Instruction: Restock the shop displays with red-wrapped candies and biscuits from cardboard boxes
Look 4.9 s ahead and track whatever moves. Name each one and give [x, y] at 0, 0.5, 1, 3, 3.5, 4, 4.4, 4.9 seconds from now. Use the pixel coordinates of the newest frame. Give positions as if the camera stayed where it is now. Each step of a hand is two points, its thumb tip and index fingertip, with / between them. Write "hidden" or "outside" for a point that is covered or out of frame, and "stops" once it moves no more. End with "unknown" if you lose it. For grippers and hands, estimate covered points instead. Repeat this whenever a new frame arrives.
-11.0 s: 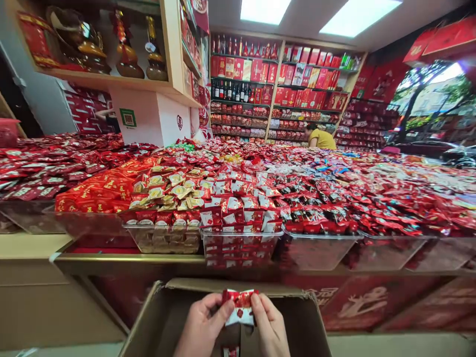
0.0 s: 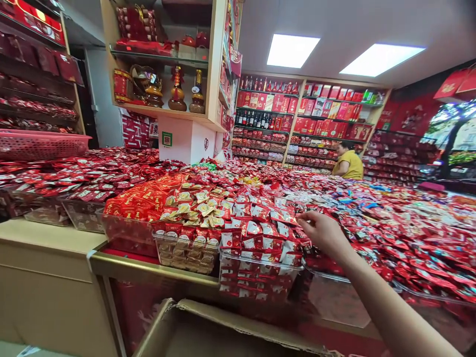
red and white candy packet: hidden hidden [260, 339] [255, 217] [255, 219] hidden hidden hidden

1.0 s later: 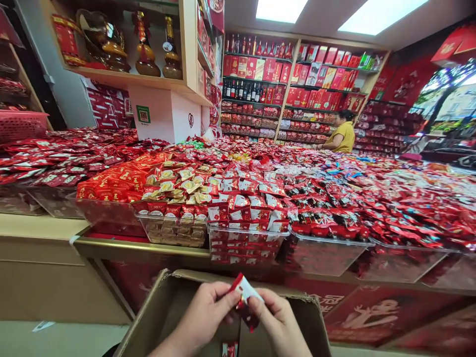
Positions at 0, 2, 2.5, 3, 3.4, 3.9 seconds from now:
red and white candy packet: [246, 299] [240, 192] [240, 193] hidden hidden hidden
red and white candy packet: hidden hidden hidden hidden outside [229, 318]
right hand: [250, 302]/[240, 305] [243, 185]/[238, 189] [248, 183]/[244, 184] outside outside [240, 332]/[240, 340]

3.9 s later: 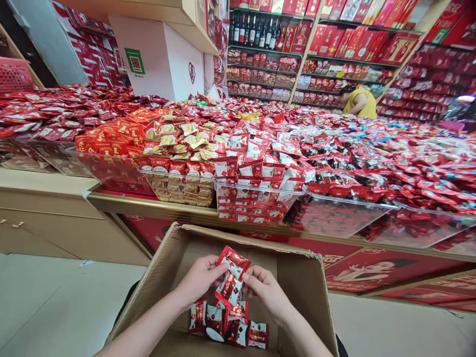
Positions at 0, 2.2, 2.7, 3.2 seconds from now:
red and white candy packet: [233, 264] [285, 164] [279, 166] hidden
right hand: [243, 273]/[243, 278] [284, 143]/[290, 155] unknown

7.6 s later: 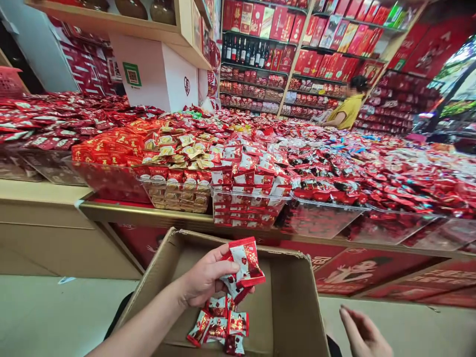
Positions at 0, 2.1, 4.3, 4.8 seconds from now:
red and white candy packet: [246, 262] hidden [266, 129] hidden
right hand: [331, 304]/[331, 303] [252, 166]/[251, 168] [267, 130]/[267, 136] unknown

